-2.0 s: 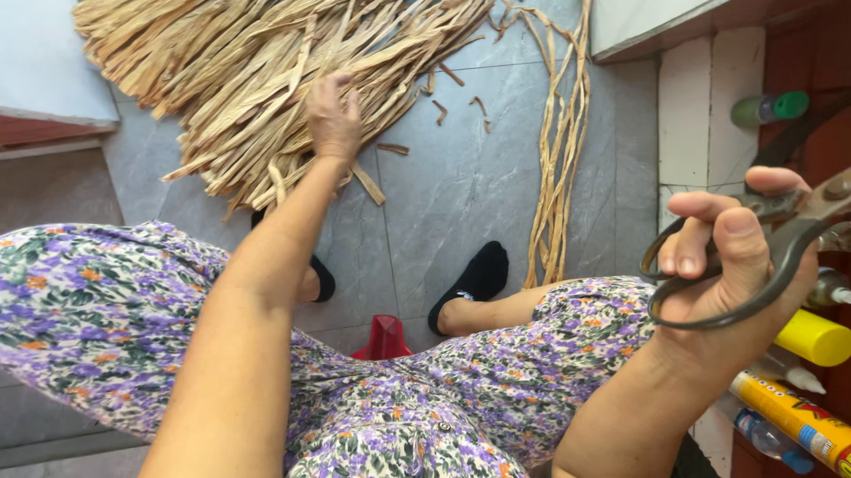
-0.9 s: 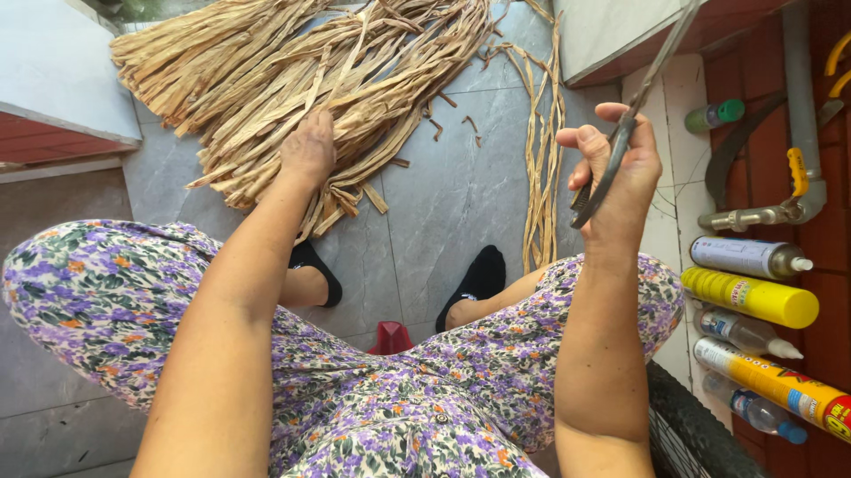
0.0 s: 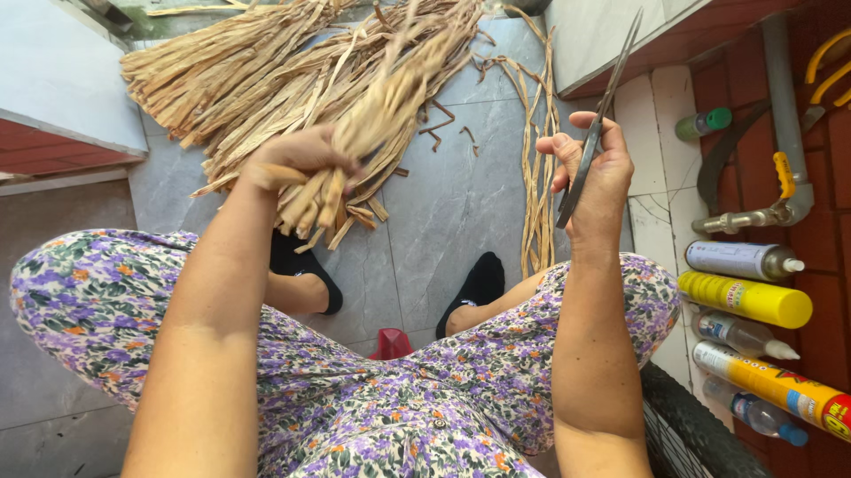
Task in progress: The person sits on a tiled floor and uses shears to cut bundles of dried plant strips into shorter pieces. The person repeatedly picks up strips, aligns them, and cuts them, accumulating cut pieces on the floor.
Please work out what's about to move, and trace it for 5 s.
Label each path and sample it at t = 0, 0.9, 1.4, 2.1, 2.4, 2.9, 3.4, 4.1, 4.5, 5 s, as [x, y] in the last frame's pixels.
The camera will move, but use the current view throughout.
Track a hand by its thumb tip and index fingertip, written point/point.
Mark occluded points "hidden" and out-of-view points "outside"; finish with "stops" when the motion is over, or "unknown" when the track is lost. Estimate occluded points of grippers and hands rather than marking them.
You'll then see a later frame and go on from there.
dark metal shears: [594, 130] [589, 134] [581, 133] [457, 159] [430, 181] [429, 224] [414, 237] [410, 105] [438, 123] [456, 147]
bunch of dried plant strips: [366, 126] [329, 76] [309, 70] [408, 99] [411, 105] [396, 105] [350, 98] [303, 78] [231, 72] outside
left hand: [365, 172]/[368, 151] [337, 108]/[345, 88] [336, 93]/[338, 88] [424, 115]/[425, 110] [421, 129]/[428, 130] [417, 46]/[418, 53] [380, 4]/[376, 19] [341, 43]/[335, 59] [275, 28]/[258, 42] outside
right hand: [559, 134]/[574, 121] [556, 135]/[570, 120] [549, 138]/[563, 123] [424, 164]/[439, 157] [398, 193]/[421, 180] [405, 243]/[418, 225] [405, 265]/[412, 237] [419, 128]/[420, 94] [427, 119]/[429, 120] [440, 139]/[445, 147]

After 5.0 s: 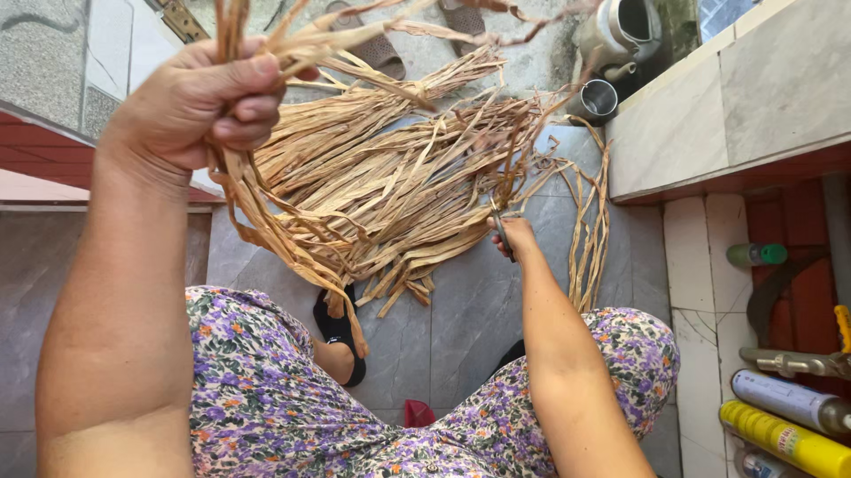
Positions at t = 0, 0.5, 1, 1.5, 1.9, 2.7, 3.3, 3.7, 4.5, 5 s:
dark metal shears: [501, 228] [521, 190] [516, 191] [597, 259] [625, 269] [613, 268] [608, 271] [597, 270] [599, 263] [578, 279]
bunch of dried plant strips: [246, 119] [262, 124] [298, 128] [382, 196] [405, 208] [400, 209] [411, 219] stops
left hand: [267, 64]/[290, 77] [291, 106]/[287, 119] [320, 97]/[328, 112] [408, 210]/[397, 214] [411, 241]/[413, 237] [393, 247]/[399, 236] [387, 255]/[400, 234] [388, 258]/[397, 237] [376, 266]/[389, 249] [385, 255]/[393, 236]
right hand: [488, 219]/[491, 226] [515, 173]/[511, 176] [502, 194]/[509, 186] [586, 291]/[578, 241] [608, 293]/[609, 243] [576, 274]/[609, 241] [578, 286]/[592, 246] [566, 284]/[577, 249] [593, 269]/[576, 245] [577, 298]/[555, 263]

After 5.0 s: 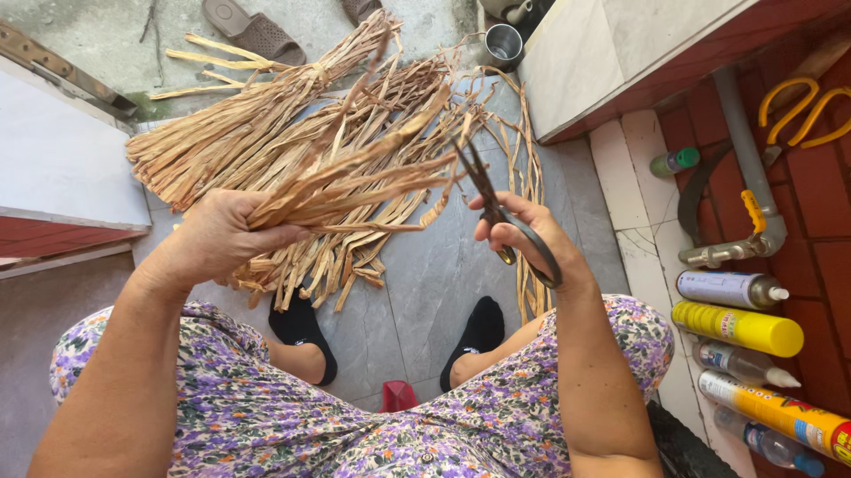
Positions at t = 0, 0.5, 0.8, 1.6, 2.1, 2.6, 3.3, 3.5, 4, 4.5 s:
dark metal shears: [496, 212] [489, 197] [485, 212] [466, 211] [468, 200] [499, 194] [490, 194] [495, 191] [534, 181] [450, 224]
bunch of dried plant strips: [319, 197] [329, 201] [306, 188] [336, 204] [360, 206] [312, 190] [315, 176] [324, 173] [320, 171] [443, 114]
left hand: [302, 237]/[308, 217] [322, 243]/[326, 224] [315, 215]/[314, 194] [350, 219]/[341, 209] [367, 232]/[373, 215] [327, 187]/[321, 217] [326, 193]/[333, 197] [329, 201]/[336, 204] [324, 190]/[328, 204] [444, 144]/[457, 153]
right hand: [495, 230]/[475, 204] [471, 210]/[469, 190] [460, 240]/[465, 199] [441, 228]/[444, 201] [443, 216]/[447, 196] [478, 207]/[479, 185] [472, 205]/[472, 186] [480, 199]/[477, 181] [517, 185]/[515, 163] [415, 228]/[436, 192]

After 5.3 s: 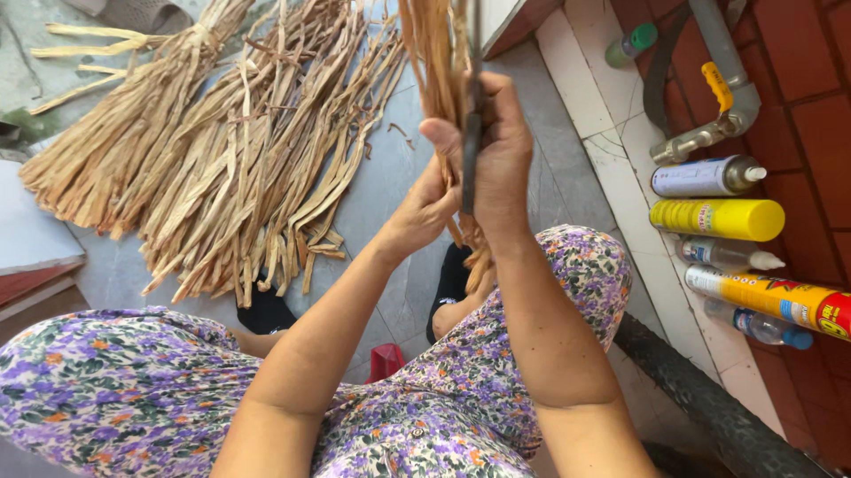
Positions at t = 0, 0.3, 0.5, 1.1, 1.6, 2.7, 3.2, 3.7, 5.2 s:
dark metal shears: [472, 119] [721, 122] [744, 129] [706, 130] [581, 138] [496, 145] [349, 231] [345, 281] [357, 348]
bunch of dried plant strips: [445, 106] [446, 98] [471, 101] [473, 145] stops
bunch of dried plant strips: hidden hidden hidden hidden hidden [253, 196] [279, 195] [284, 229] [257, 233]
left hand: [470, 184]/[469, 137] [456, 86]/[457, 71] [480, 93]/[477, 86] [476, 193]/[465, 173] [318, 225]/[285, 201] [254, 206]/[255, 190] [302, 196]/[287, 191] [300, 209]/[290, 200] [254, 176]/[252, 164]
right hand: [423, 120]/[461, 82] [705, 100]/[706, 69] [773, 124]/[747, 93] [731, 123]/[701, 105] [602, 124]/[576, 114] [454, 141]/[455, 127] [317, 264]/[323, 237] [326, 321]/[329, 301] [333, 365]/[327, 341]

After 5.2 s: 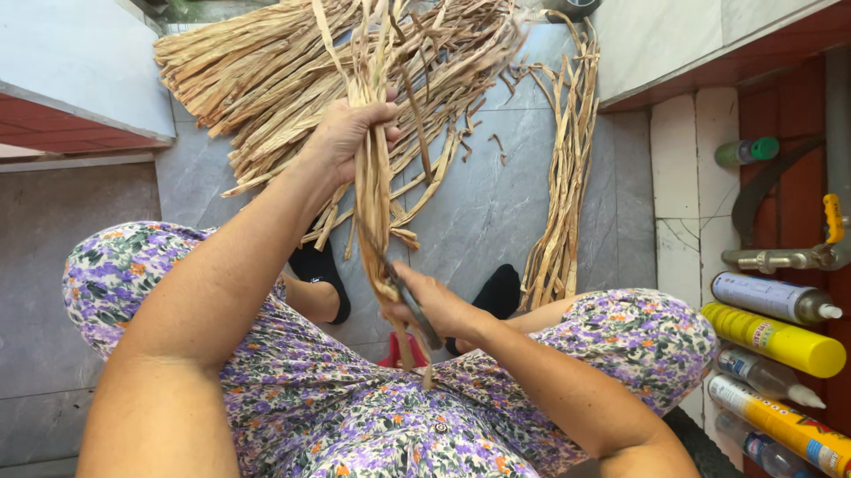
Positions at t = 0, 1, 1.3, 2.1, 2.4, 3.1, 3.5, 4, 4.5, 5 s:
dark metal shears: [410, 303] [484, 163] [495, 160] [482, 164] [502, 166] [525, 196] [548, 180] [566, 190] [591, 182] [560, 182]
bunch of dried plant strips: [371, 159] [397, 122] [388, 111] [362, 77] [373, 98] [440, 132] [447, 162] [459, 155] [433, 112] [441, 124]
left hand: [393, 107]/[393, 96] [410, 132]/[405, 144] [394, 125]/[395, 141] [359, 111]/[373, 120] [378, 112]/[379, 133] [431, 170]/[433, 160] [438, 185]/[443, 173] [434, 185]/[441, 173] [414, 149]/[428, 147] [416, 158]/[425, 167]
right hand: [383, 309]/[384, 285] [457, 171]/[492, 151] [465, 160]/[486, 162] [455, 169]/[480, 162] [471, 180]/[508, 160] [522, 224]/[502, 195] [524, 202]/[524, 183] [531, 208]/[552, 173] [552, 185]/[570, 169] [522, 193]/[553, 165]

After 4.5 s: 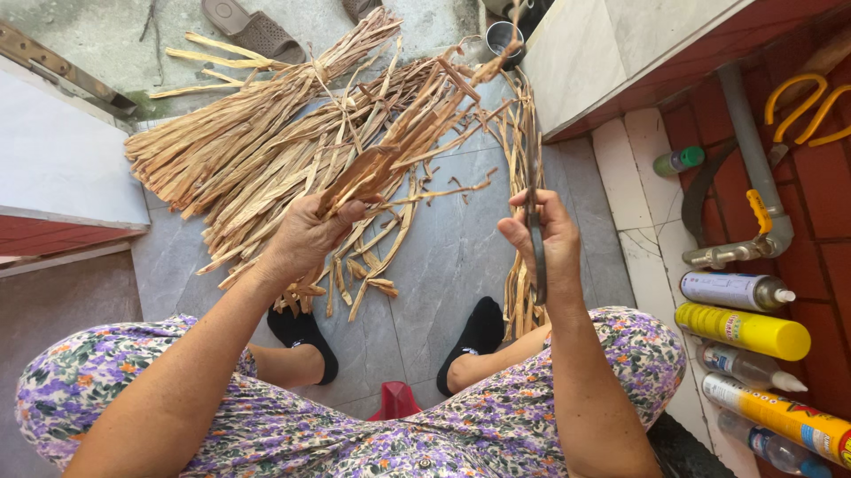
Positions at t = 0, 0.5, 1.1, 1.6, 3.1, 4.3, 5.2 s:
dark metal shears: [533, 212] [507, 216] [505, 219] [502, 221] [539, 203] [485, 221] [492, 186]
bunch of dried plant strips: [379, 170] [389, 179] [381, 178] [382, 195] [384, 220] [255, 176] [247, 168]
left hand: [365, 206]/[380, 201] [368, 214]/[381, 219] [366, 214]/[376, 210] [372, 223]/[380, 211] [372, 238]/[383, 208] [267, 143]/[296, 141] [260, 150]/[291, 156]
right hand: [498, 221]/[513, 203] [474, 230]/[498, 201] [474, 232]/[493, 210] [470, 236]/[488, 212] [507, 211]/[517, 207] [470, 231]/[465, 221] [475, 192]/[471, 181]

